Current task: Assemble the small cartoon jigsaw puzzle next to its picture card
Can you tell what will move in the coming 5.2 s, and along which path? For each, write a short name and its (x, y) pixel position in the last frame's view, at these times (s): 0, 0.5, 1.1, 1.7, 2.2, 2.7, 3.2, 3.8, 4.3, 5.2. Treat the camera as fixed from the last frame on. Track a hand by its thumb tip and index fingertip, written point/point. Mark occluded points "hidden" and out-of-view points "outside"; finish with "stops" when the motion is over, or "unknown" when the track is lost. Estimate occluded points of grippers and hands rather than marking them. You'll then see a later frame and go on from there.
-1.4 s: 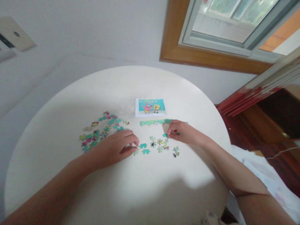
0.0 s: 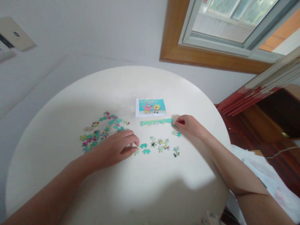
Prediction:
teal jigsaw piece: (174, 124) (173, 124) (173, 124) (174, 124) (174, 123) (177, 125) (180, 132) stops
teal jigsaw edge piece: (144, 146) (144, 146) (144, 146) (144, 146) (144, 146) (144, 146) (144, 146) (142, 148) (148, 153) (154, 137)
left hand: (133, 148)/(136, 147) (134, 148)/(136, 147) (134, 148)/(136, 147) (134, 148)/(136, 147) (134, 148)/(136, 147) (134, 148)/(136, 148) (138, 148)/(140, 144) (139, 149)/(142, 149) (146, 156)/(146, 155) (151, 138)/(151, 141)
right hand: (175, 123)/(178, 127) (175, 123)/(176, 126) (173, 125)/(177, 127) (177, 122)/(174, 123) (176, 124)/(173, 124) (179, 122)/(175, 123) (183, 130)/(182, 132) (147, 156)/(145, 152) (151, 154)/(149, 155) (157, 137)/(156, 139)

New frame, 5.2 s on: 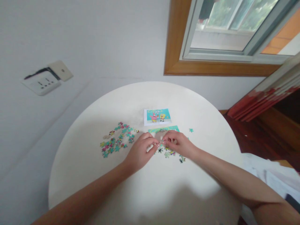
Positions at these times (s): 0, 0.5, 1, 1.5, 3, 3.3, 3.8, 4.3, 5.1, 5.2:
teal jigsaw edge piece: (161, 142) (174, 130) (176, 134) (183, 133) (184, 135) (184, 135) (184, 135) (184, 135) (179, 136) (179, 137)
left hand: (158, 144)/(158, 146) (172, 133)/(172, 136) (173, 132)/(172, 137) (181, 153)/(185, 145) (176, 141)/(180, 142) (173, 138)/(178, 137) (169, 131)/(172, 130) (169, 131)/(172, 131) (174, 141)/(176, 139) (174, 141)/(177, 140)
right hand: (163, 142)/(163, 144) (175, 130)/(175, 133) (177, 137)/(180, 140) (186, 132)/(188, 138) (195, 129)/(192, 128) (194, 132)/(192, 130) (194, 137)/(188, 138) (190, 141)/(188, 142) (189, 137)/(187, 139) (191, 137)/(188, 139)

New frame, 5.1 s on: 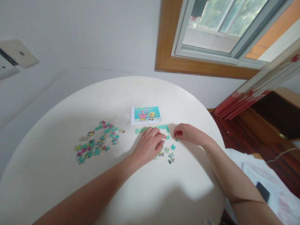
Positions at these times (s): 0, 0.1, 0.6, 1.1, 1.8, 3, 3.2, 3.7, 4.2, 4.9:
teal jigsaw piece: (181, 129) (181, 129) (181, 129) (181, 129) (181, 129) (181, 129) (181, 129) (182, 130) (180, 132) (174, 133)
left hand: (163, 142)/(166, 140) (163, 142)/(166, 140) (164, 142)/(167, 141) (164, 143)/(168, 137) (164, 143)/(169, 138) (162, 139)/(166, 137) (161, 139)/(166, 137) (160, 138)/(166, 135) (160, 143)/(168, 144) (153, 142)/(159, 145)
right hand: (179, 137)/(176, 139) (180, 137)/(177, 139) (175, 138)/(171, 138) (175, 135)/(170, 135) (175, 135)/(172, 135) (186, 124)/(182, 125) (187, 128)/(183, 128) (186, 131)/(182, 130) (184, 132)/(181, 132) (178, 134)/(177, 133)

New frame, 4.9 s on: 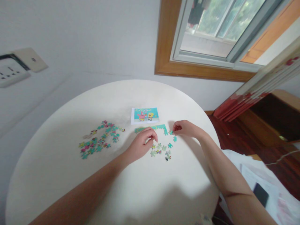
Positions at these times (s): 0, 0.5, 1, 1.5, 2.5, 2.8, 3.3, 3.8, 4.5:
teal jigsaw piece: (175, 139) (175, 139) (175, 139) (175, 139) (175, 139) (175, 139) (175, 139) (174, 140) (168, 138)
right hand: (175, 134)/(174, 132) (172, 134)/(173, 132) (172, 136)/(171, 133) (167, 141)/(169, 136) (168, 140)/(167, 137) (172, 136)/(171, 133) (179, 130)/(176, 130) (177, 141)/(175, 140) (171, 139)/(169, 136)

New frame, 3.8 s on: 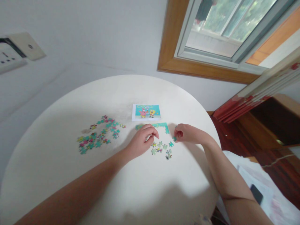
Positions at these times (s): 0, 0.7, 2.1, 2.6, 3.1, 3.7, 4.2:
teal jigsaw piece: (175, 139) (169, 136) (166, 137) (161, 138) (142, 141) (136, 133) (135, 135)
left hand: (151, 137)/(157, 139) (151, 137)/(157, 139) (159, 140)/(164, 137) (160, 138)/(159, 141) (138, 140)/(138, 144) (133, 135)/(131, 139) (132, 137)/(131, 140)
right hand: (178, 140)/(176, 138) (172, 138)/(170, 135) (171, 140)/(168, 140) (163, 140)/(165, 139) (158, 138)/(153, 140) stops

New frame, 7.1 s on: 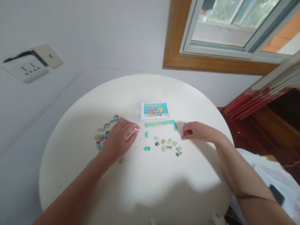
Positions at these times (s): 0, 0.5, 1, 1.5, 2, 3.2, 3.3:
teal jigsaw piece: (185, 124) (185, 124) (185, 124) (186, 126) (171, 124) (146, 134) (145, 134)
pale green jigsaw piece: (121, 160) (121, 159) (134, 149) (140, 152) stops
left hand: (136, 131)/(138, 130) (113, 158)/(119, 157) (131, 152)/(132, 151) (139, 144)/(142, 141) (146, 138)/(149, 136) (141, 141)/(145, 138) (141, 141)/(144, 137)
right hand: (184, 138)/(185, 138) (187, 136)/(184, 137) (192, 126)/(187, 123) (190, 127)/(187, 126) (175, 127)/(171, 122) (151, 135)/(151, 134) (152, 134)/(151, 135)

